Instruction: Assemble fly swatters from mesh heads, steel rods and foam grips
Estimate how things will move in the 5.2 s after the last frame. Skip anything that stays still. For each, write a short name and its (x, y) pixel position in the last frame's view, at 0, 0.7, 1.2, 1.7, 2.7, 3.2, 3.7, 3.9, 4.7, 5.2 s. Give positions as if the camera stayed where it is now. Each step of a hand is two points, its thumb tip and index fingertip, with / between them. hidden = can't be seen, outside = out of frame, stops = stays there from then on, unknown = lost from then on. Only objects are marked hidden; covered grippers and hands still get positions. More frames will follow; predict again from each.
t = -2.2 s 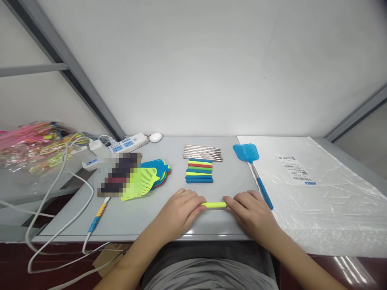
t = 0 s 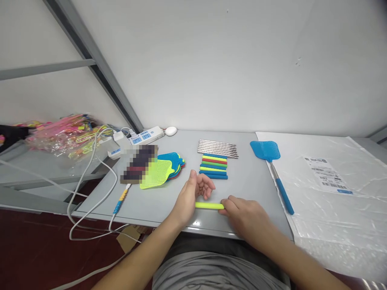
neon yellow foam grip: (209, 206) (166, 196) (131, 197) (132, 199) (228, 205) (219, 203) (215, 201) stops
telescopic steel rod: (202, 191) (183, 178) (132, 180) (134, 186) (246, 193) (239, 195) (235, 200) (235, 199) (234, 195) (234, 195)
neon yellow mesh swatter head: (157, 173) (157, 173) (158, 174) (179, 166) (282, 176) (279, 190) (262, 189) (260, 187) (282, 187) (285, 189)
left hand: (195, 170)/(214, 189) (175, 197)/(170, 209) (130, 197)/(141, 207) (135, 199)/(144, 210) (234, 209)/(230, 216) (223, 207)/(224, 214) (217, 206)/(222, 204) stops
right hand: (223, 207)/(225, 210) (205, 191)/(211, 166) (155, 193)/(149, 183) (189, 171)/(178, 165) (283, 188)/(287, 177) (282, 194)/(281, 187) (261, 205)/(264, 193) (260, 199)/(260, 193) (275, 193)/(275, 193) (277, 195)/(276, 199)

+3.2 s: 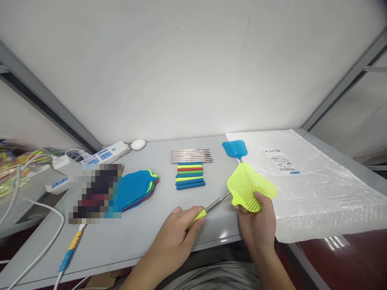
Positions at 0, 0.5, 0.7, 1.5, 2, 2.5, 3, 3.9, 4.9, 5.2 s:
neon yellow mesh swatter head: (250, 188) (237, 190) (235, 189) (252, 184) stops
left hand: (203, 220)/(206, 226) (197, 220)/(203, 216) (196, 219)/(202, 216) (197, 218)/(201, 219) (197, 218)/(201, 218) (197, 218)/(200, 222) (197, 218)/(200, 220) (195, 218)/(200, 209) (195, 220)/(199, 218) (194, 219)/(200, 210)
right hand: (253, 191)/(251, 184) (238, 206)/(239, 193) (237, 200)/(236, 194) (247, 191)/(247, 192) (249, 193)/(249, 197) (250, 194)/(250, 193) stops

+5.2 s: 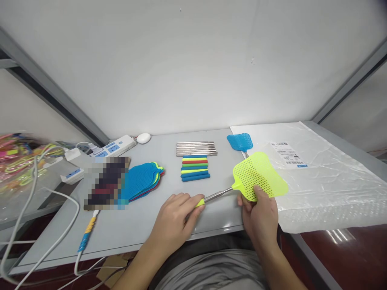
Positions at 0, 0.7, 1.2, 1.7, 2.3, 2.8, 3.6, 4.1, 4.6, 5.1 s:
neon yellow foam grip: (200, 203) (200, 205) (200, 206) (189, 216) (178, 247) outside (228, 275) (210, 257) (210, 262) (213, 271)
telescopic steel rod: (218, 194) (217, 196) (215, 198) (211, 202) (231, 197) (241, 227) (272, 211) (246, 199) (247, 202) (229, 198)
neon yellow mesh swatter head: (258, 176) (254, 177) (253, 176) (248, 173) (265, 169) (272, 169) (311, 178) (279, 169) (276, 169) (267, 173)
left hand: (199, 208)/(204, 200) (200, 210)/(206, 204) (200, 211)/(205, 206) (202, 213)/(202, 226) (239, 198)/(236, 215) (246, 211)/(242, 234) (274, 216)/(283, 230) (248, 201)/(252, 217) (248, 204)/(250, 224) (251, 205)/(251, 226)
right hand: (252, 185)/(254, 182) (248, 184)/(249, 184) (242, 181)/(243, 182) (234, 183)/(235, 185) (237, 189)/(236, 193) (260, 191)/(257, 198) (292, 192)/(285, 205) (257, 182)/(255, 195) (254, 185)/(253, 202) (250, 195)/(246, 200)

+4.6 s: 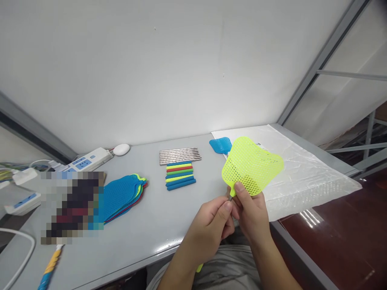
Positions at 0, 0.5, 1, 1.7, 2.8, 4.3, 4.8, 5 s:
neon yellow foam grip: (200, 267) (204, 274) (216, 219) (216, 226) hidden hidden hidden hidden
telescopic steel rod: (230, 200) (214, 199) (197, 199) (196, 212) (218, 213) (198, 209) stops
neon yellow mesh swatter head: (251, 166) (244, 170) (156, 162) (152, 184) (185, 172) (149, 178) (142, 181) (143, 182)
left hand: (232, 202)/(235, 220) (233, 202)/(235, 222) (181, 187)/(192, 180) (168, 186)/(189, 176) (204, 190)/(218, 211) (163, 187)/(172, 209) (167, 192)/(178, 206) (169, 191)/(184, 204)
right hand: (234, 183)/(236, 199) (232, 193)/(229, 199) (213, 219)/(209, 216) (219, 236)/(207, 222) (219, 225)/(218, 234) (207, 219)/(204, 231) (205, 220)/(206, 234) (204, 219)/(208, 234)

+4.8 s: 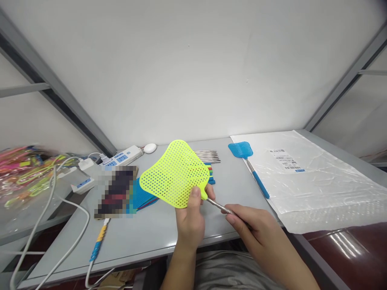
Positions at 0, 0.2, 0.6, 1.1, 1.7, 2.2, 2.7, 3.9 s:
telescopic steel rod: (219, 206) (218, 206) (224, 205) (223, 205) (223, 198) (221, 193) (209, 196) (188, 189)
neon yellow mesh swatter head: (176, 174) (176, 175) (184, 176) (190, 177) (192, 175) (190, 168) (176, 160) (103, 158)
left hand: (196, 185)/(205, 200) (198, 185)/(210, 199) (210, 188)/(220, 202) (212, 189)/(217, 202) (216, 186)/(223, 197) (218, 189)/(222, 189) (198, 187)/(206, 187) (182, 187)/(200, 196)
right hand: (229, 216)/(228, 230) (227, 216)/(230, 231) (230, 214)/(224, 218) (228, 212)/(220, 212) (224, 203)/(223, 215) (223, 200)/(221, 209) (215, 206)/(218, 221) (226, 210)/(225, 219)

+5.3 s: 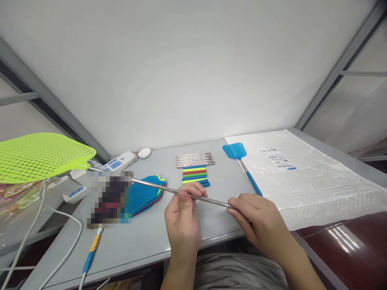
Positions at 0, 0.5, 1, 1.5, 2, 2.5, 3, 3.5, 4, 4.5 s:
neon yellow foam grip: hidden hidden (297, 208) (295, 208) (306, 202) (301, 197) (266, 184) (254, 191) (244, 196) (242, 199)
telescopic steel rod: (172, 190) (161, 193) (160, 189) (160, 189) (163, 178) (178, 163) (179, 160) (156, 165) (140, 155) (132, 132)
neon yellow mesh swatter head: (42, 156) (41, 160) (41, 152) hidden hidden hidden hidden hidden hidden outside
left hand: (182, 192)/(200, 196) (156, 189)/(176, 195) (223, 193)/(238, 196) (204, 193)/(220, 197) (152, 169)/(172, 176) (204, 167)/(219, 172) (178, 155)/(198, 158) (171, 161)/(189, 168) (197, 168)/(215, 164) (178, 159)/(179, 180)
right hand: (232, 209)/(229, 211) (251, 216)/(246, 215) (250, 206)/(242, 196) (246, 204)/(244, 204) (259, 198)/(259, 198) (255, 189)/(254, 191) (265, 188)/(260, 186) (258, 192)/(253, 193) (245, 197)/(239, 200) (239, 200)/(234, 201)

